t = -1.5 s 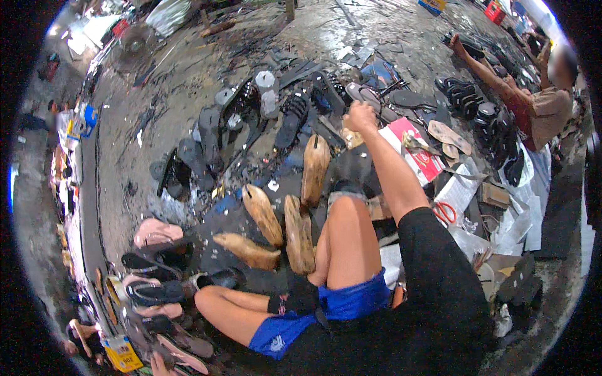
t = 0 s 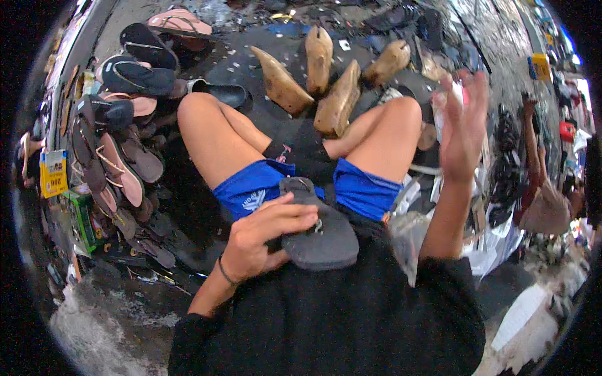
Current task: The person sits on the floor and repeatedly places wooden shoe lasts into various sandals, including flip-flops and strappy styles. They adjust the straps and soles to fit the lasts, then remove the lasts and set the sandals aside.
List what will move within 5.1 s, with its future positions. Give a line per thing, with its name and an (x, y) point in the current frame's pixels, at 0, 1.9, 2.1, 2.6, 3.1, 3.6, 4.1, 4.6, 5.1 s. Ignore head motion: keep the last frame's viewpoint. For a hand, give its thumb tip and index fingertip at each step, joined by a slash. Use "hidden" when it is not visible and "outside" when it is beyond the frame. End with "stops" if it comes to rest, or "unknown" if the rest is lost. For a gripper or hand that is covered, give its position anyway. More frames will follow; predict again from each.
brown flip-flop with glossy straps: (315, 228) (298, 255) (301, 261) (298, 260) (293, 245) (269, 166) (237, 132) (221, 148) (223, 98)
wooden shoe last: (282, 85) (282, 85) (282, 85) (282, 85) (282, 85) (282, 62) (275, 167) (240, 154) (233, 95)
left hand: (303, 247)/(312, 215) (295, 271)/(298, 243) (296, 274)/(306, 243) (293, 274)/(308, 241) (282, 251)/(276, 231) (274, 182)/(283, 155) (215, 151)/(251, 131) (218, 166)/(248, 144) (246, 121)/(241, 100)
right hand: (448, 105)/(444, 77) (338, 279)/(316, 238) (334, 278)/(313, 247) (331, 274)/(315, 244) (316, 259)/(306, 224) (286, 93)/(293, 69) (299, 210)/(308, 166) (250, 185)/(260, 144) (256, 160)/(276, 104)

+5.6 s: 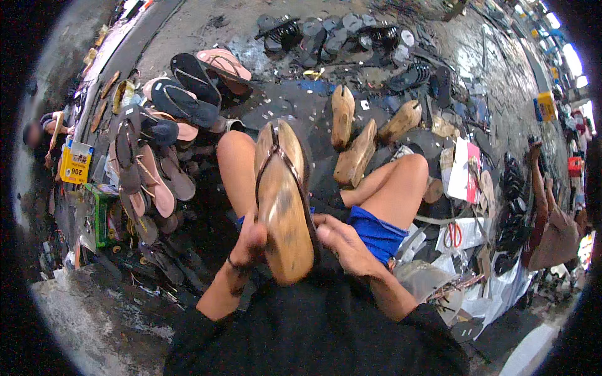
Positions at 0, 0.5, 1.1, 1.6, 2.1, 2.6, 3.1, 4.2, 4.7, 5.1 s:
brown flip-flop with glossy straps: (287, 188) (307, 186) (329, 180) (348, 233) (358, 234) (371, 218) (322, 190) (310, 171) (301, 138) (190, 81)
wooden shoe last: (284, 202) (283, 230) (345, 211) (369, 256) (379, 259) (388, 249) hidden (320, 140) stops
left hand: (264, 230)/(284, 184) (256, 323)/(264, 211) (315, 226)/(294, 179) (316, 266)/(314, 263) (337, 256)/(332, 268) (326, 268)/(325, 252) (299, 233)/(294, 207) (290, 166)/(317, 162) (293, 171)/(292, 161) (202, 91)/(175, 96)
right hand: (313, 238)/(308, 216) (313, 251)/(294, 252) (362, 242)/(330, 192) (401, 263)/(363, 229) (414, 266)/(375, 227) (401, 300)/(361, 235) (299, 233)/(318, 195) (321, 128)/(317, 117) (325, 110)/(336, 88) (325, 137)/(331, 124)

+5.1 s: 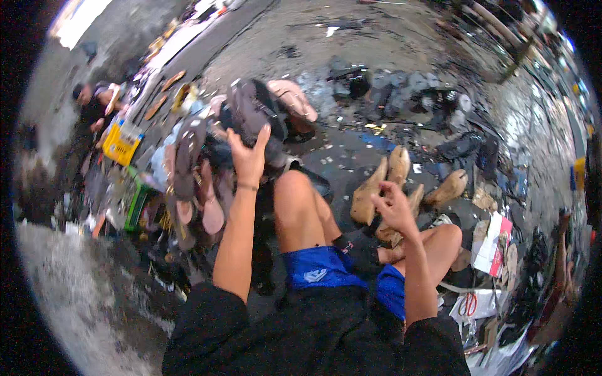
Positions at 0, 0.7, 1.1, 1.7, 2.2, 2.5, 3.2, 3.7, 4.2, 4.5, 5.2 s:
wooden shoe last: (400, 221) (400, 221) (400, 221) (400, 221) (400, 221) (400, 221) (398, 210) (400, 241) (330, 271) (331, 267) (343, 208)
pink flip-flop with dark sole: hidden (363, 103) (365, 108) (359, 99) (348, 160) (338, 246) (315, 257) (320, 235) (308, 236) (310, 239) (334, 186)
black strappy sandal: (348, 77) (337, 80) (347, 103) (332, 146) (346, 149) (355, 151) stops
black flip-flop with silver straps: hidden (330, 74) (347, 120) (345, 125) (343, 131) stops
left hand: (268, 130)/(239, 126) (325, 92)/(307, 84) (334, 123)/(322, 120) (320, 172)/(306, 169) (353, 146)/(337, 128) (352, 242)/(352, 209) (314, 247)/(323, 236) (322, 227)/(339, 224) (290, 233)/(318, 226) (290, 237)/(324, 230) (320, 209)/(332, 199)
right hand: (373, 196)/(381, 184) (410, 209)/(414, 201) (369, 129)/(379, 124) (349, 120)/(360, 107) (378, 199)/(377, 185) (378, 259)/(393, 223) (373, 230)/(406, 208) (425, 293)/(406, 258) (341, 312)/(358, 277) (338, 305)/(356, 272) (335, 249)/(363, 220)

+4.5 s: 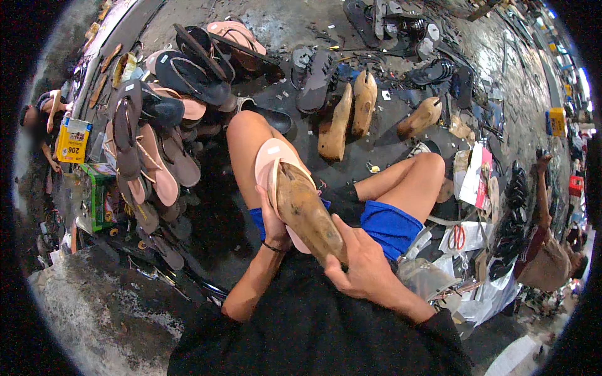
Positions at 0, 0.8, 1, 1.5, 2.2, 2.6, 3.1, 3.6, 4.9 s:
wooden shoe last: (309, 214) (309, 140) (311, 136) (279, 195) (320, 180) (375, 248) (384, 236) (347, 210) (382, 140)
pink flip-flop with dark sole: (279, 183) (298, 121) (305, 108) (289, 161) (318, 155) (362, 225) (357, 198) (319, 176) (168, 74)
black strappy sandal: (316, 82) (316, 82) (316, 82) (316, 82) (316, 82) (316, 82) (316, 82) (316, 82) (401, 62)
black flip-flop with silver straps: (300, 67) (300, 67) (300, 67) (300, 67) (300, 67) (300, 67) (300, 67) (300, 67) (309, 77)
left hand: (256, 185)/(293, 171) (284, 147)/(297, 134) (310, 148)/(309, 129) (308, 174)/(295, 151) (349, 228)/(322, 173) (344, 251)/(335, 263) (329, 248)/(339, 244) (300, 151)/(329, 145) (314, 102)/(300, 95)
right hand: (325, 258)/(338, 216) (310, 192)/(339, 153) (323, 202)/(358, 152) (326, 211)/(305, 203) (373, 232)/(348, 199) (410, 271)/(375, 235) (407, 287)/(373, 228) (355, 235)/(366, 205) (394, 84)/(405, 84)

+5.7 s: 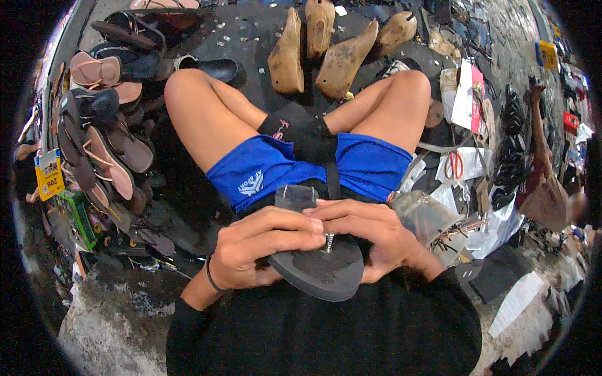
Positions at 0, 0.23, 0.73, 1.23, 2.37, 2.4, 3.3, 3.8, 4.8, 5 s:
wooden shoe last: (344, 62) (344, 62) (344, 62) (344, 62) (257, 160) (253, 159) (257, 104) (227, 166) (346, 186) (335, 173)
black flip-flop with silver straps: (315, 256) (309, 248) (312, 251) (243, 148) (241, 148) (237, 145) (247, 65) (241, 127) (305, 142) (285, 138)
left hand: (304, 261)/(316, 234) (304, 265)/(308, 233) (308, 267)/(314, 242) (247, 148)/(237, 124) (222, 157)/(260, 133) (220, 155)/(259, 129) (246, 108)/(257, 96) (249, 145)/(255, 134) (264, 188)/(268, 173) (257, 205)/(266, 186)
right hand: (335, 271)/(318, 223) (337, 261)/(323, 232) (336, 270)/(332, 237) (311, 90)/(331, 62) (278, 205)/(289, 153) (272, 200)/(284, 149) (273, 176)/(296, 113) (288, 194)/(272, 209) (367, 254)/(328, 181) (363, 257)/(324, 179)

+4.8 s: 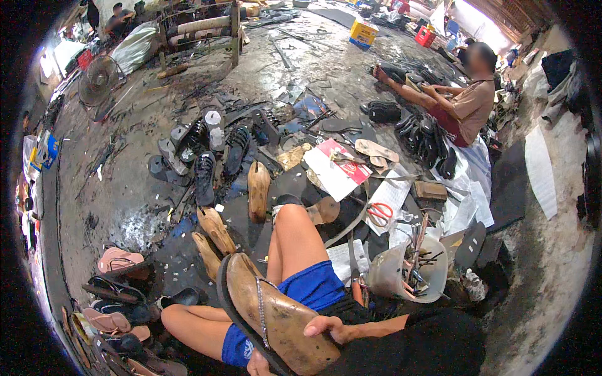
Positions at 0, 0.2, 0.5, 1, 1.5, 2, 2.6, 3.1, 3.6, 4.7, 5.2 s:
wooden shoe last: (280, 320) (268, 319) (263, 302) (268, 310) (249, 291) (237, 248) stops
wooden shoe last: (215, 230) (215, 230) (215, 230) (215, 230) (215, 230) (215, 230) (215, 230) (215, 230) (215, 230) (240, 319) (207, 331)
black flip-flop with silver straps: (243, 315) (230, 320) (231, 303) (234, 303) (177, 275) (222, 283) hidden hidden hidden hidden hidden
brown flip-flop with glossy straps: (172, 157) (172, 157) (172, 157) (172, 157) (172, 157) (172, 157) (172, 157) (213, 282) (300, 352) (224, 319) (213, 317)
left hand: (252, 349)/(255, 340) (256, 359)/(260, 347) (259, 345)/(246, 322) (261, 345)/(240, 329) (175, 280)/(182, 268) (219, 294)/(214, 282) outside (187, 277)/(183, 271) (288, 365)/(271, 350) (197, 324)/(203, 306) (206, 334)/(215, 308)
right hand: (320, 343)/(276, 323) (318, 346)/(272, 324) (283, 333)/(242, 293) (260, 342)/(252, 289) (266, 300)/(259, 272) (199, 253)/(195, 245) (187, 195)/(183, 183) (254, 288)/(249, 275) (313, 346)/(271, 349) (272, 317)/(264, 313) (233, 342)/(219, 317)

